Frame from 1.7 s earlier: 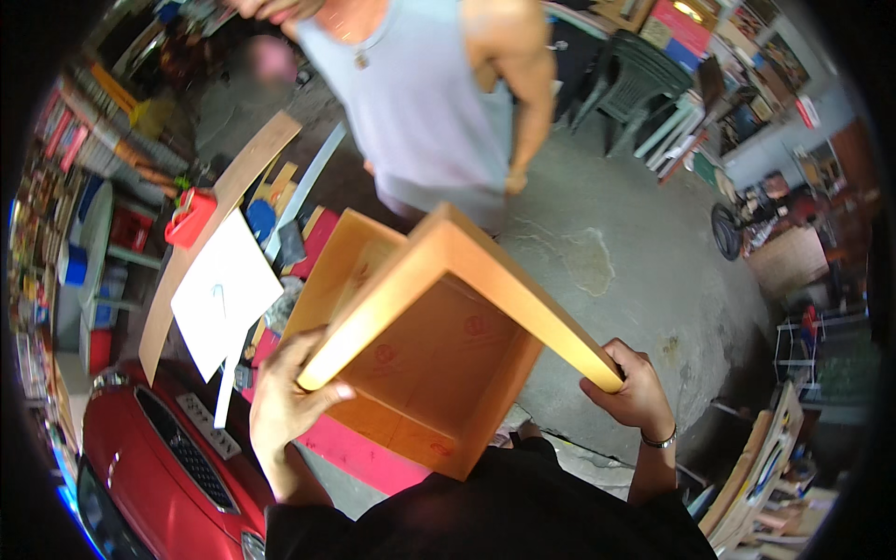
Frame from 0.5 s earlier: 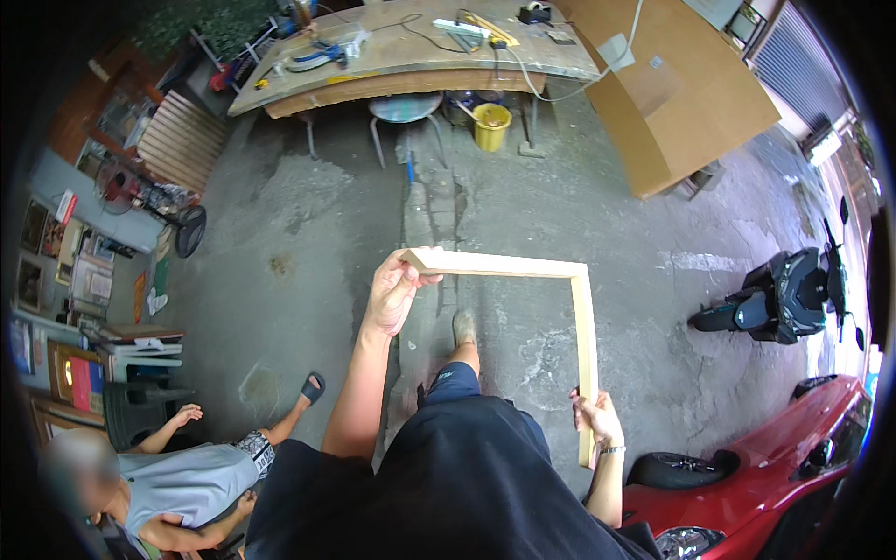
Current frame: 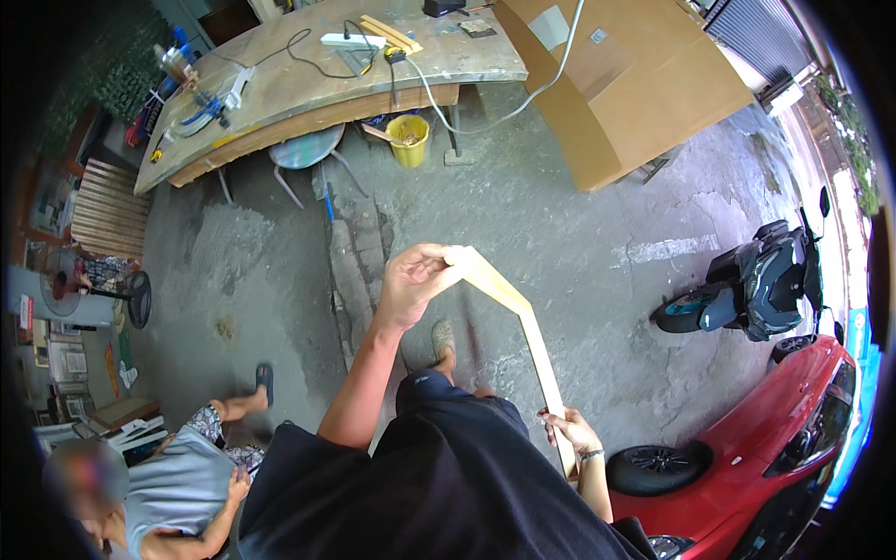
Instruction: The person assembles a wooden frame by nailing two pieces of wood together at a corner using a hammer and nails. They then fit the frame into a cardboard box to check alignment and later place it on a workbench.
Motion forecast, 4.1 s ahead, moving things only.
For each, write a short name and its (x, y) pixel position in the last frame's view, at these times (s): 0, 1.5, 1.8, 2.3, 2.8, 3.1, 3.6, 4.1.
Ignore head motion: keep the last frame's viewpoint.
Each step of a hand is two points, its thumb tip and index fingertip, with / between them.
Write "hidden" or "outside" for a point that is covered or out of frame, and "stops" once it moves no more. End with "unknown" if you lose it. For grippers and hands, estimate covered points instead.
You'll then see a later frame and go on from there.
L-shaped wooden frame half: (524, 309) (683, 29) outside outside outside outside outside outside
left hand: (456, 274)/(456, 253) (625, 27)/(615, 18) outside outside (505, 32)/(510, 41) (482, 25)/(491, 35) (507, 27)/(510, 35) (493, 13)/(493, 18)
right hand: (547, 417)/(543, 417) (675, 117)/(677, 121) (660, 48)/(660, 52) (590, 15)/(591, 17) outside outside (370, 5)/(374, 7) outside

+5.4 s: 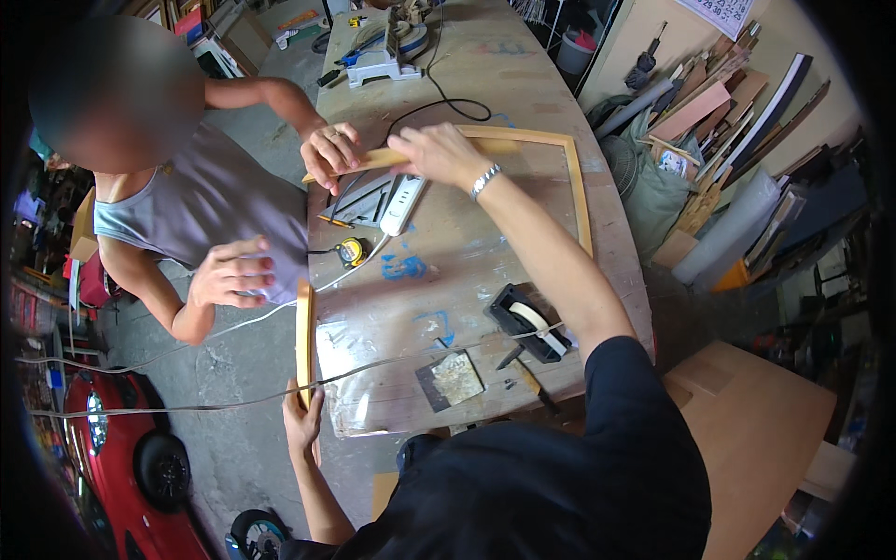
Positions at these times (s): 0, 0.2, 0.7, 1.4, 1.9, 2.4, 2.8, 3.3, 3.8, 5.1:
long mitered wooden strip: (304, 357) (319, 396) (365, 468) (298, 353) (376, 234) (379, 207) (404, 189) (407, 157) (400, 160) (408, 303)
short mitered wooden strip: (399, 157) (436, 142) (455, 230) (523, 188) (508, 237) (520, 260) (537, 256) (543, 239) (550, 252) (454, 434)
left hand: (319, 390)/(312, 390) (339, 438)/(332, 444) (392, 513)/(383, 503) (423, 391)/(385, 361) (424, 213)/(417, 199) (428, 190)/(410, 189) (467, 178)/(400, 175) (498, 182)/(481, 182) (458, 107)/(451, 127) (390, 300)/(401, 305)
right hand: (395, 169)/(403, 144) (449, 162)/(463, 145) (468, 236)/(470, 225) (535, 190)/(538, 183) (539, 225)/(532, 223) (551, 249)/(547, 245) (570, 244)/(571, 238) (579, 232)/(583, 226) (596, 242)/(592, 236) (445, 448)/(430, 444)

